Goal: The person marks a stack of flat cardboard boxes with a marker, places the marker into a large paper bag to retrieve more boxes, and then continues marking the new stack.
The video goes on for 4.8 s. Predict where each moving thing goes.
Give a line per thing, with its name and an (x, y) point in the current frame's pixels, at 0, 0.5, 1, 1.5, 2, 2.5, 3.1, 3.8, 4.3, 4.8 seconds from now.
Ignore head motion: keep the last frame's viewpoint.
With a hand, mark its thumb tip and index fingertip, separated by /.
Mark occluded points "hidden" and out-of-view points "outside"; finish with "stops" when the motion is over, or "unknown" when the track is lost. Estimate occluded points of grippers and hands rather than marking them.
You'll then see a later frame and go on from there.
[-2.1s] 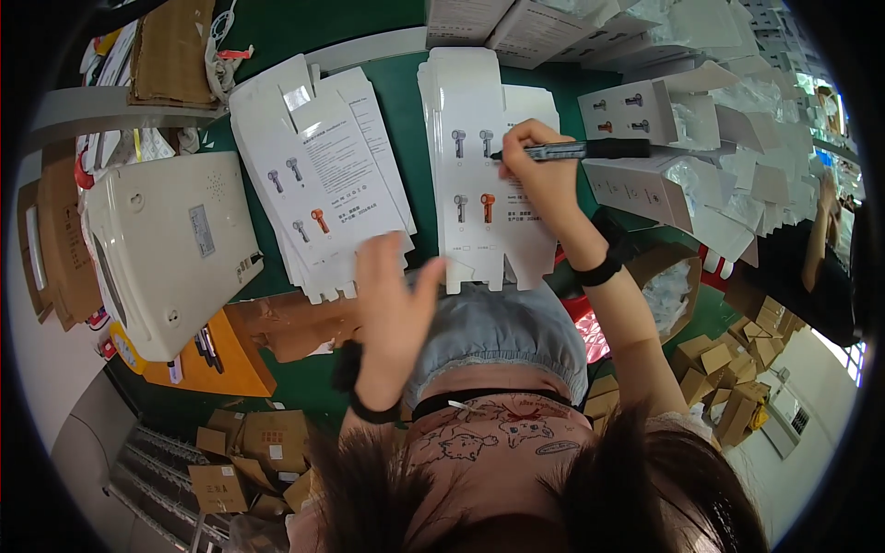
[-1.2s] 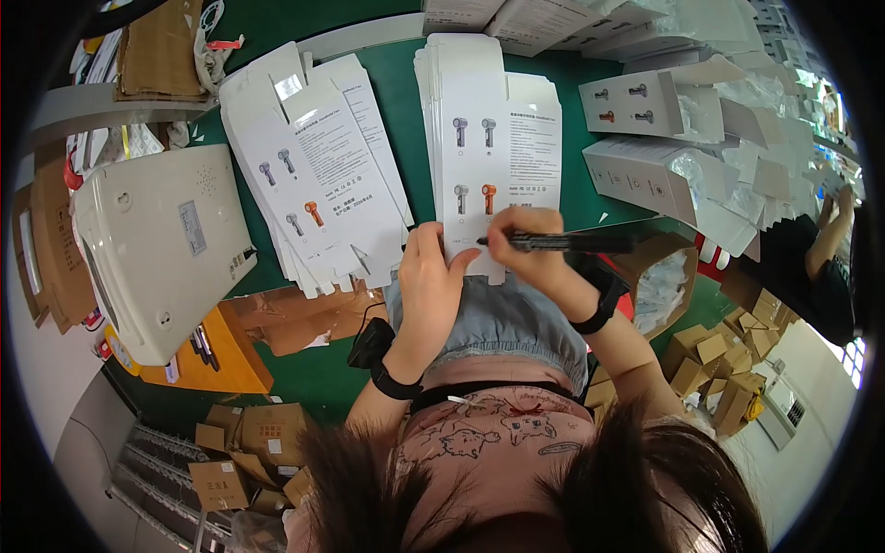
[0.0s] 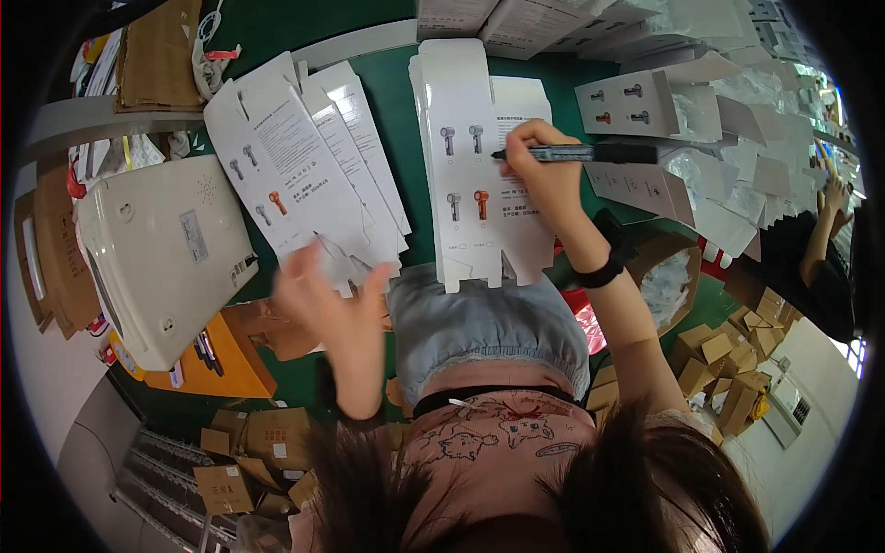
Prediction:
black permanent marker: (578, 152) (553, 158) (547, 248) (529, 260) (616, 172) (552, 159) (548, 243) (554, 245) (561, 150) (553, 153)
flat white printed box: (481, 173) (481, 173) (481, 173) (483, 171) (306, 186) (306, 186) (306, 186) (306, 186) hidden hidden
flat white printed box: hidden hidden hidden hidden (480, 172) (480, 172) (480, 172) (484, 168) (285, 187) (285, 187)
left hand: (374, 262)/(321, 247) (467, 257)/(436, 241) (464, 257)/(438, 242) (460, 256)/(437, 238) (323, 270)/(272, 260) (467, 258)/(435, 241) (460, 256)/(436, 242) (437, 261)/(415, 245) (421, 262)/(379, 241) (470, 260)/(441, 238)
right hand: (510, 140)/(511, 147) (489, 147)/(491, 152) (483, 238)/(489, 239) (471, 246)/(478, 245) (553, 147)/(551, 155) (486, 144)/(490, 150) (481, 227)/(485, 227) (484, 237)/(491, 242) (496, 141)/(498, 149) (487, 142)/(492, 148)

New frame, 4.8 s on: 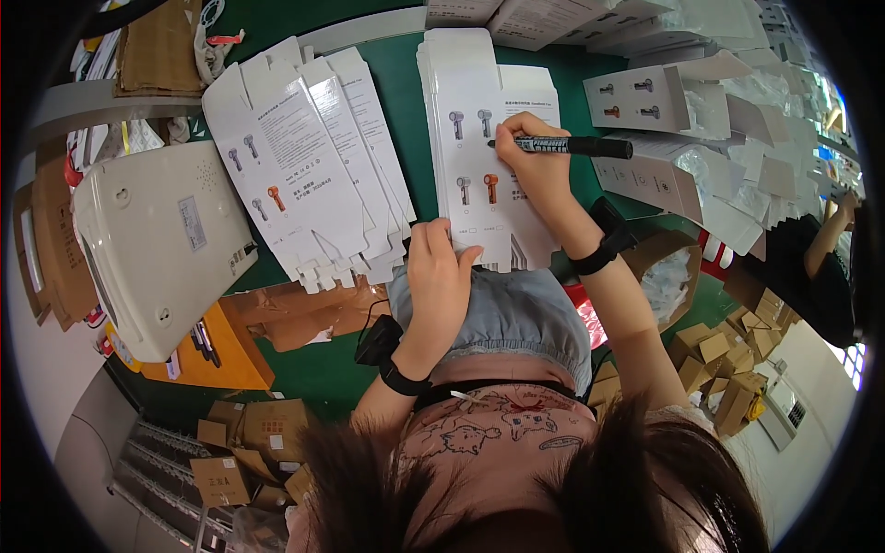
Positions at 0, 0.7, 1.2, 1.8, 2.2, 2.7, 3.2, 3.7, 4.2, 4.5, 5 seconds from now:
black permanent marker: (563, 145) (533, 244) (628, 176) (556, 141) (581, 177) (520, 243) (630, 198) (557, 147) (570, 204) (533, 241) (542, 237)
flat white printed box: (489, 158) (490, 158) (361, 166) (281, 161) (281, 161) (281, 161) (281, 161) hidden hidden hidden hidden
flat white printed box: hidden hidden (488, 157) (488, 157) (488, 157) (486, 154) (375, 152) (300, 153) stops
left hand: (476, 251)/(448, 227) (463, 248)/(442, 226) (346, 274)/(317, 251) (471, 246)/(441, 223) (464, 244)/(437, 224) (455, 241)/(438, 226) (369, 255)/(340, 238) (472, 248)/(437, 226) (464, 243)/(437, 225) stops
right hand: (497, 132)/(502, 138) (472, 230)/(479, 227) (564, 146)/(559, 156) (491, 130)/(496, 136) (503, 157)/(504, 161) (463, 227)/(470, 225) (555, 164)/(550, 174) (493, 131)/(495, 138) (493, 182)/(496, 186) (471, 227)/(477, 226) (480, 223)/(487, 225)

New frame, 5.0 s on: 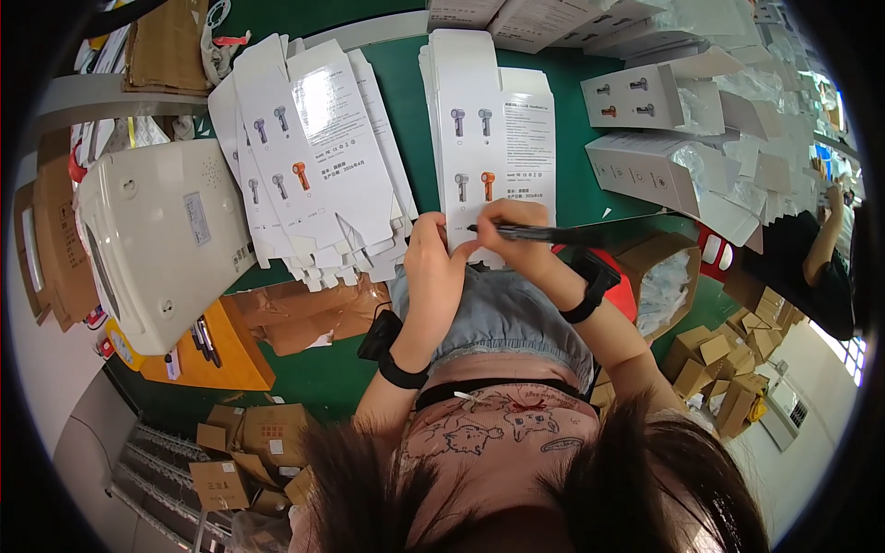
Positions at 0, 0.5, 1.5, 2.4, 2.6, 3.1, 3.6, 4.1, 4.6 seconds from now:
black permanent marker: (542, 234) (578, 148) (527, 234) (555, 141) (550, 145) (569, 211) (537, 234) (625, 183) (552, 144)
flat white printed box: (489, 153) (302, 155) (302, 155) hidden hidden hidden hidden hidden hidden
flat white printed box: hidden (490, 154) (488, 153) (301, 147) (301, 147) (301, 147) (301, 147) hidden hidden
flat white printed box: hidden hidden hidden (487, 154) (487, 154) (487, 154) (491, 155) (365, 158) (298, 162)
left hand: (464, 243)/(443, 225) (350, 243)/(306, 235) (460, 241)/(439, 221) (422, 243)/(376, 218) (475, 242)/(441, 219) (474, 241)/(444, 224) (470, 241)/(447, 224) (344, 255)/(306, 240) (475, 245)/(437, 218)
right hand: (482, 220)/(488, 222) (513, 132)/(513, 141) (469, 222)/(475, 220) (500, 128)/(502, 138) (490, 132)/(493, 137) (498, 189)/(501, 189) (477, 222)/(483, 222) (566, 150)/(562, 159) (493, 131)/(495, 137)

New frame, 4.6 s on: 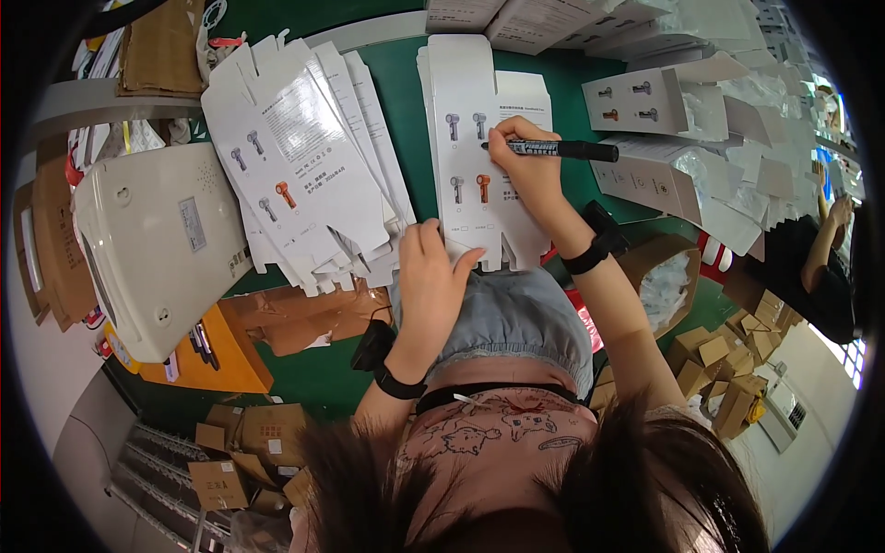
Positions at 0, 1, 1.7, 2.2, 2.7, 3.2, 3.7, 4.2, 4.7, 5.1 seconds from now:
black permanent marker: (553, 148) (539, 238) (573, 150) (553, 148) (569, 229) (535, 240) (637, 215) (557, 151) (554, 150) (543, 239)
flat white printed box: (485, 158) (489, 156) (306, 152) (306, 152) (306, 152) (306, 152) (306, 152) hidden hidden hidden
flat white printed box: hidden hidden (488, 159) (488, 159) (488, 159) (488, 158) (435, 161) (296, 145) stops
left hand: (473, 250)/(435, 222) (471, 247)/(447, 225) (372, 251)/(325, 234) (472, 250)/(443, 225) (469, 251)/(448, 233) (471, 248)/(451, 237) (407, 275)/(375, 250) (474, 260)/(447, 241) (477, 254)/(450, 240) (467, 249)/(446, 239)
right hand: (492, 134)/(495, 140) (479, 223)/(484, 223) (512, 132)/(512, 141) (493, 136)/(495, 142) (503, 203)/(505, 207) (479, 224)/(484, 224) (581, 175)/(573, 184) (497, 138)/(498, 145) (498, 138)/(500, 145) (481, 223)/(487, 223)

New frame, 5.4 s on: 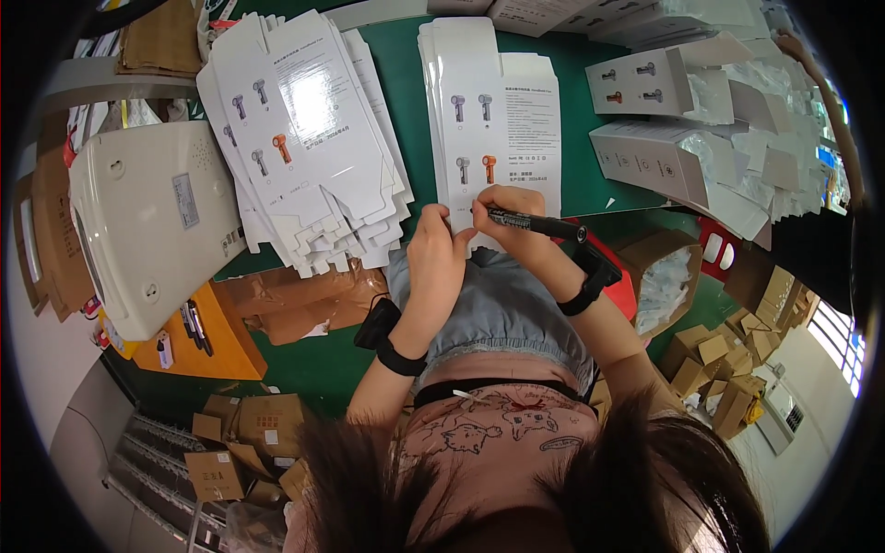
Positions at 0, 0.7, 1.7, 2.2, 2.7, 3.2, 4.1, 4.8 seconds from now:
black permanent marker: (532, 223) (634, 163) (574, 150) (535, 230) (592, 213) (568, 133) (563, 146) (498, 211)
flat white printed box: (491, 141) (271, 129) (256, 135) (256, 135) (256, 135) hidden hidden hidden
flat white printed box: hidden (490, 144) (490, 144) (490, 144) (497, 141) (266, 150) stops
left hand: (465, 229)/(445, 220) (292, 267)/(259, 256) (475, 237)/(452, 212) (469, 234)/(451, 208) (471, 245)/(452, 215) (273, 267)/(222, 251) (470, 233)/(443, 213) (461, 231)/(440, 215)
right hand: (475, 205)/(482, 205) (574, 127)/(569, 134) (507, 131)/(511, 137) (477, 213)/(483, 212) (528, 190)/(528, 198) (507, 115)/(508, 125) (496, 130)/(498, 134) (460, 203)/(468, 202)

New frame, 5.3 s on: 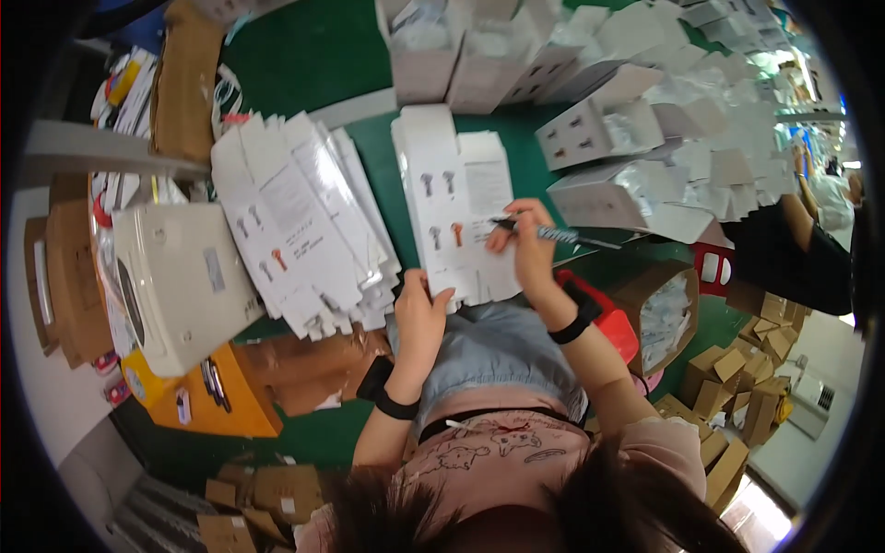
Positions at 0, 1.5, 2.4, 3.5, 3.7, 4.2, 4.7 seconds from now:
black permanent marker: (557, 234) (506, 204) (505, 274) (513, 200) (525, 189) (509, 210) (506, 207)
flat white printed box: (460, 209) (281, 235) (281, 235) (281, 235) hidden hidden hidden
flat white printed box: hidden (455, 218) (456, 218) (219, 233) (277, 219) (287, 222) (287, 222)
flat white printed box: hidden hidden hidden (441, 216) (451, 217) stops
left hand: (444, 291)/(426, 282) (455, 298)/(432, 279) (443, 297)/(427, 277) (425, 312)/(403, 288) (442, 299)/(421, 276) (454, 296)/(435, 275) (457, 298)/(435, 276)
right hand: (511, 213)/(504, 217) (461, 197)/(462, 204) (460, 270)/(463, 271) (473, 192)/(471, 202) (480, 192)/(479, 201) (465, 199)/(463, 205) (461, 200)/(462, 203)

